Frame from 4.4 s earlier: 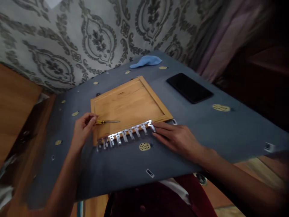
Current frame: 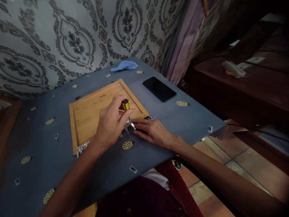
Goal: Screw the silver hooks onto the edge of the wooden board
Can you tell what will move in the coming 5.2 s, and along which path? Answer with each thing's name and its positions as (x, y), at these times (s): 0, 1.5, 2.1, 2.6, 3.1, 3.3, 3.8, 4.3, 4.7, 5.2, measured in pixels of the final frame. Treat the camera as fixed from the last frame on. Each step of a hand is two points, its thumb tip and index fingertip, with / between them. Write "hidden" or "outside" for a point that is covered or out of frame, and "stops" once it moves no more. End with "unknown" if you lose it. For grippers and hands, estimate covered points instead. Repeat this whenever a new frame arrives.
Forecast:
left hand: (130, 108)/(129, 102) (128, 104)/(130, 93) (125, 103)/(130, 92) (125, 103)/(129, 92) (126, 105)/(131, 94) (128, 107)/(134, 97) (130, 106)/(131, 99) (127, 104)/(129, 97) stops

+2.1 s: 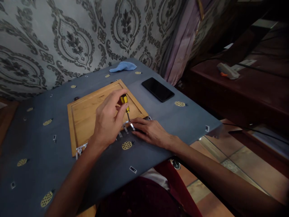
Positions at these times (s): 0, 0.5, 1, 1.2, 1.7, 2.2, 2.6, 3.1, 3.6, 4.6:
left hand: (125, 103)/(129, 92) (125, 104)/(129, 93) (126, 105)/(131, 94) (128, 107)/(134, 97) (130, 106)/(131, 100) (127, 105)/(129, 97) (125, 105)/(128, 96) (125, 105)/(130, 96) (125, 105)/(129, 95) (121, 103)/(125, 93)

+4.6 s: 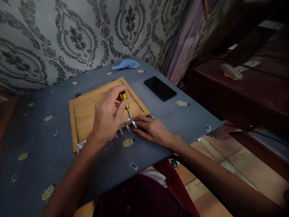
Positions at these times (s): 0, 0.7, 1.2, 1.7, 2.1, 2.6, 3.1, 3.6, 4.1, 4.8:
left hand: (125, 100)/(129, 90) (129, 102)/(133, 94) (129, 102)/(131, 94) (130, 101)/(131, 94) (130, 101)/(132, 94) (127, 101)/(130, 94) (125, 101)/(128, 93) (125, 100)/(127, 93) (121, 99)/(123, 91) (123, 99)/(123, 94)

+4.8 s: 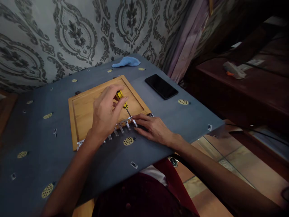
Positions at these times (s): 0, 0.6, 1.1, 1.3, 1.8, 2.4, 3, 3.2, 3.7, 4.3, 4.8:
yellow and black screwdriver: (124, 104) (128, 104) (132, 104) (131, 105) (130, 104) (130, 105) (129, 105) stops
left hand: (124, 97)/(124, 91) (128, 97)/(130, 94) (132, 98)/(136, 92) (133, 98)/(134, 93) (130, 98)/(132, 92) (130, 98)/(133, 93) (130, 98)/(132, 92) stops

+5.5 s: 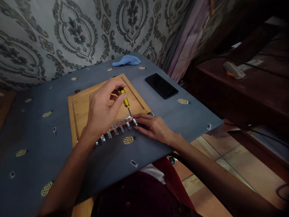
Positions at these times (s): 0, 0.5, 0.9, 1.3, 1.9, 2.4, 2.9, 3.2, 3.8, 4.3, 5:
yellow and black screwdriver: (126, 101) (129, 103) (130, 104) (131, 104) (130, 103) (130, 104) (132, 105) (128, 102) (129, 103) stops
left hand: (124, 94)/(127, 88) (128, 96)/(132, 92) (132, 98)/(136, 92) (133, 98)/(135, 93) (131, 97)/(133, 92) (131, 99)/(135, 92) (132, 100)/(138, 93) (128, 95)/(131, 88) (129, 98)/(132, 91) (133, 98)/(136, 94) (132, 97)/(136, 93)

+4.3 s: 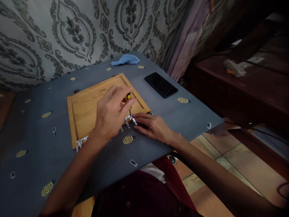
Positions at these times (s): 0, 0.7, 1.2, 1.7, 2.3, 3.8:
left hand: (132, 98)/(134, 93) (131, 97)/(134, 92) (132, 97)/(134, 94) (126, 93)/(132, 89) (127, 95)/(133, 92) (128, 98)/(133, 94)

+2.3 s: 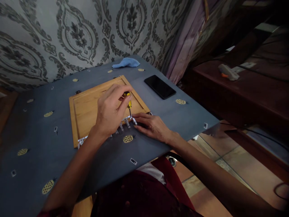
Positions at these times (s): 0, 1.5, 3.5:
yellow and black screwdriver: (130, 103) (129, 104) (119, 100)
left hand: (128, 95)/(134, 92) (129, 97)/(134, 94) (116, 93)/(117, 93)

